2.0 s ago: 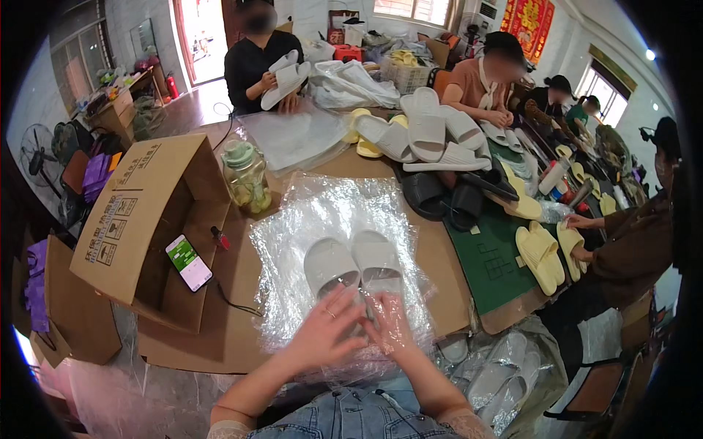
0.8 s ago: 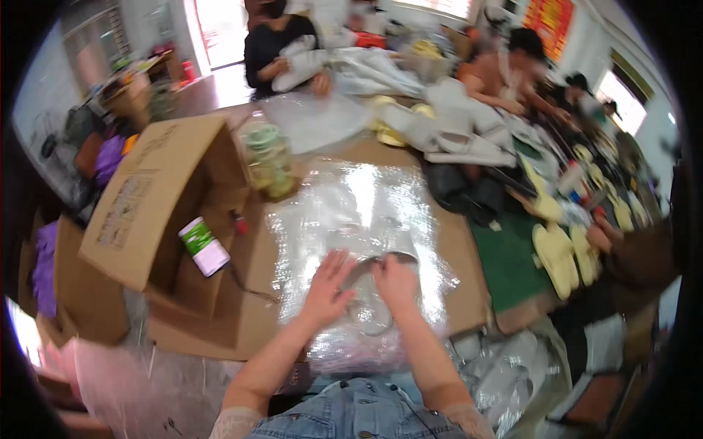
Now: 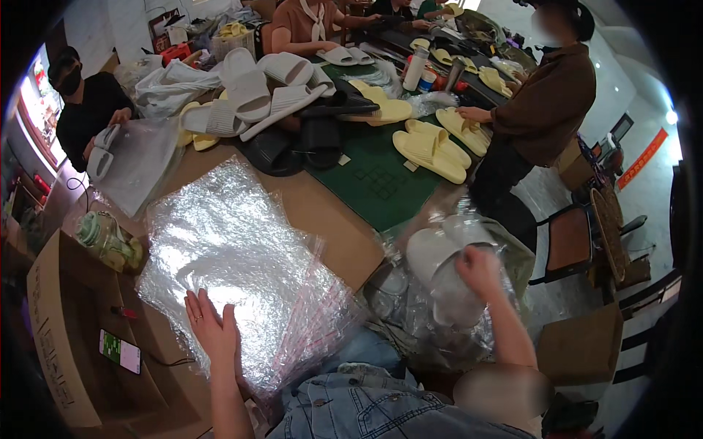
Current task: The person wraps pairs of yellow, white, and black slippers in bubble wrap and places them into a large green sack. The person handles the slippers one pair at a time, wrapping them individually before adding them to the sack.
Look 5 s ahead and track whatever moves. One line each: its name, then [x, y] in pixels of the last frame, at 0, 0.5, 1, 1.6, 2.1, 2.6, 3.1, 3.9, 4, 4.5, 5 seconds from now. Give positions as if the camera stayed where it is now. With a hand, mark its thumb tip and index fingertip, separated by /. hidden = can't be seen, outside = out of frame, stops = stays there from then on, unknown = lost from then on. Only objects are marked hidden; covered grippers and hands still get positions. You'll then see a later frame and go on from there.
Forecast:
pair of grey-white slippers: [450, 263] [459, 275] stops
pair of yellow slippers: [432, 150] [432, 150] [432, 150] [390, 180] [368, 207] [380, 245] [350, 293] [262, 287] [250, 274] [246, 278] [244, 275]
clear plastic bag: [448, 269] [460, 280] stops
clear plastic bag: [244, 274] [244, 274] [244, 274] [244, 274] [244, 274] [244, 274] [238, 278] [235, 290] [236, 290] [243, 288] [247, 285]
left hand: [226, 309]/[201, 291] [225, 310]/[199, 292] [227, 314]/[200, 296] [231, 312]/[203, 296] [238, 311]/[213, 294] [263, 322]/[252, 299] [258, 310]/[252, 300] [286, 334]/[291, 317] [291, 343]/[297, 327] [232, 308]/[213, 284] [229, 307]/[205, 283]
right hand: [457, 263]/[465, 260] [386, 263]/[391, 258] [396, 260]/[395, 255] [404, 221]/[412, 216] [375, 205]/[377, 201] [388, 246]/[395, 248] [358, 296]/[350, 275] [279, 292]/[289, 287] [256, 277]/[268, 273] [300, 342]/[285, 320] [241, 274]/[259, 261]

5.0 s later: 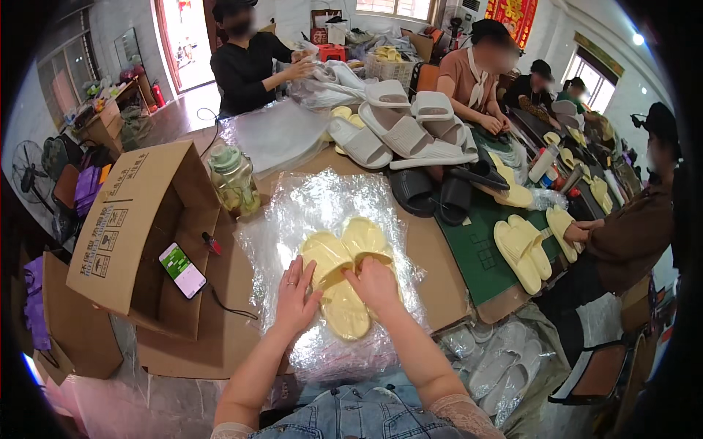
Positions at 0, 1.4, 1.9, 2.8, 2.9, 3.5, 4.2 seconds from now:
pair of yellow slippers: [349, 274] [495, 346] [460, 369] [472, 363] stops
clear plastic bag: [347, 283] [491, 354] [458, 372] [470, 367] stops
large green sack: [511, 382] [511, 382] [511, 382] [498, 378] [496, 377] [508, 363] [503, 378]
right hand: [346, 272]/[365, 269] [478, 357]/[479, 354] [447, 384]/[447, 371] [404, 363]/[410, 367] [406, 362]/[410, 362] [388, 369]/[395, 372] [530, 252]/[545, 247]

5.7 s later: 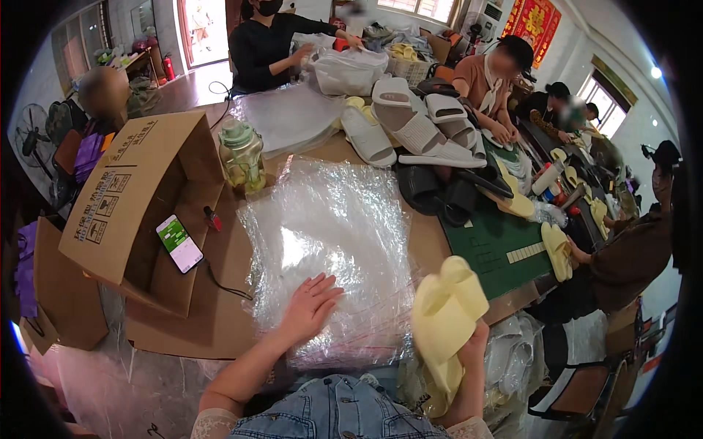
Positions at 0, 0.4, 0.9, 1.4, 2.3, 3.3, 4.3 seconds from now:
pair of yellow slippers: [448, 324] [393, 325] [363, 298] [340, 276] [353, 265] [361, 270] [499, 364]
clear plastic bag: [335, 263] [329, 262] [334, 270] [333, 264] [348, 276] [355, 274] [493, 369]
left hand: [333, 304]/[341, 290] [330, 302]/[340, 284] [349, 322]/[366, 302] [354, 329]/[372, 311] [312, 294]/[319, 275] [309, 269]/[309, 244] [304, 275]/[301, 249]
right hand: [450, 325]/[454, 314] [399, 332]/[405, 326] [367, 303]/[376, 302] [348, 288]/[355, 284] [347, 349]/[346, 321] [352, 266]/[361, 269] [485, 371]/[484, 378]

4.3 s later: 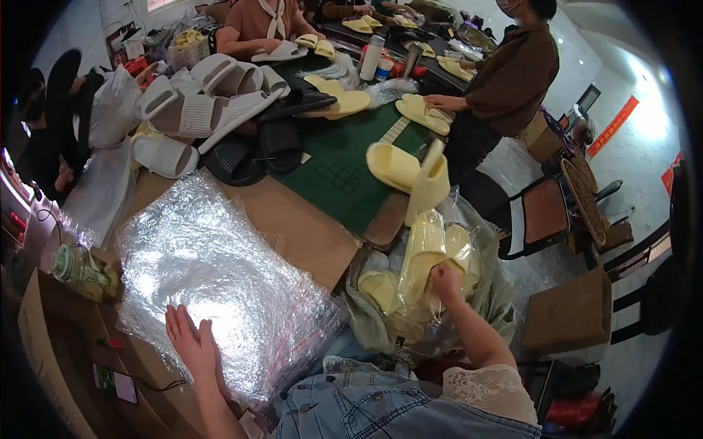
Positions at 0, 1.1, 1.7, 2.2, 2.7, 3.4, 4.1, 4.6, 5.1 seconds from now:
pair of yellow slippers: [437, 261] [424, 340] stops
pair of yellow slippers: [409, 173] [384, 194] [323, 208] [331, 188] [262, 278] [348, 267] [308, 309] [233, 276] [234, 283]
clear plastic bag: [437, 267] [424, 343] stops
left hand: [203, 324]/[181, 306] [211, 322]/[185, 305] [213, 320]/[186, 306] [216, 316]/[191, 302] [214, 316]/[190, 300] [256, 337]/[243, 318] [271, 345]/[265, 319] [298, 372]/[290, 342] [210, 323]/[183, 305]
right hand: [434, 267]/[439, 272] [393, 201]/[412, 179] [312, 212]/[328, 206] [333, 193]/[329, 197] [259, 280]/[272, 268] [351, 268]/[344, 256] [308, 319]/[318, 311] [228, 280]/[240, 266] [324, 323]/[317, 322]

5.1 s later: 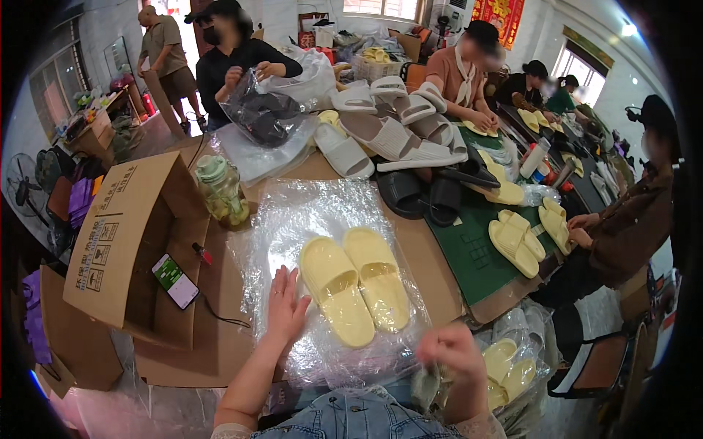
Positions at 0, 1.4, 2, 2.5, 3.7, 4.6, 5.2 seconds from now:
pair of yellow slippers: [354, 283] [521, 353] [470, 354] [479, 357] stops
pair of yellow slippers: [516, 241] [516, 241] [516, 241] [516, 241] [438, 288] [414, 347] [396, 347]
clear plastic bag: [346, 288] [517, 356] [468, 357] [477, 360] stops
left hand: [310, 299]/[297, 272] [296, 297]/[297, 285] [299, 300]/[297, 286] [306, 304]/[299, 288] [320, 305]/[308, 286] [331, 321]/[334, 306] [333, 310]/[342, 300]
right hand: [419, 350]/[411, 347] [512, 351]/[519, 345] [461, 343]/[468, 342] [509, 298]/[512, 299] [435, 287]/[444, 284] [424, 350]/[423, 332] [400, 354]/[407, 348]

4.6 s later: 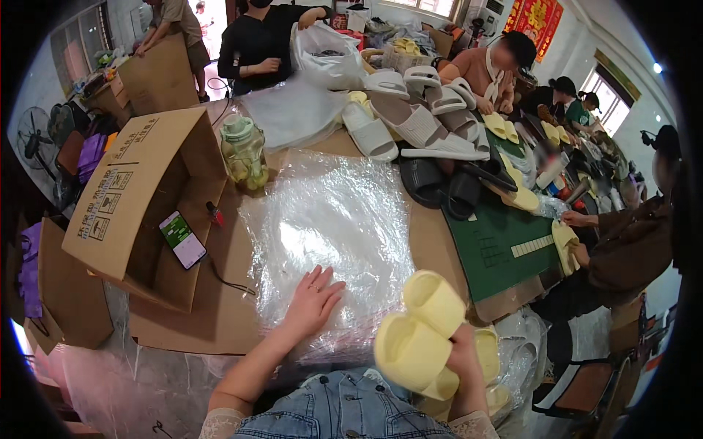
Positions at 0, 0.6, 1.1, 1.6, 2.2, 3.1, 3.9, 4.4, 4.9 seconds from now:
pair of yellow slippers: [421, 333] [400, 332] [361, 295] [351, 261] [356, 266] [345, 264] stops
clear plastic bag: [333, 258] [335, 259] [348, 273] [346, 274] [346, 274] [344, 260] stops
left hand: [337, 298]/[341, 283] [342, 287]/[351, 278] [372, 312]/[381, 295] [370, 332]/[379, 309] [323, 279]/[318, 248] [315, 276]/[315, 251] stops
right hand: [428, 337]/[429, 319] [401, 339]/[409, 334] [367, 300]/[374, 297] [351, 273]/[362, 260] [382, 298]/[384, 298] [339, 271]/[358, 267] stops

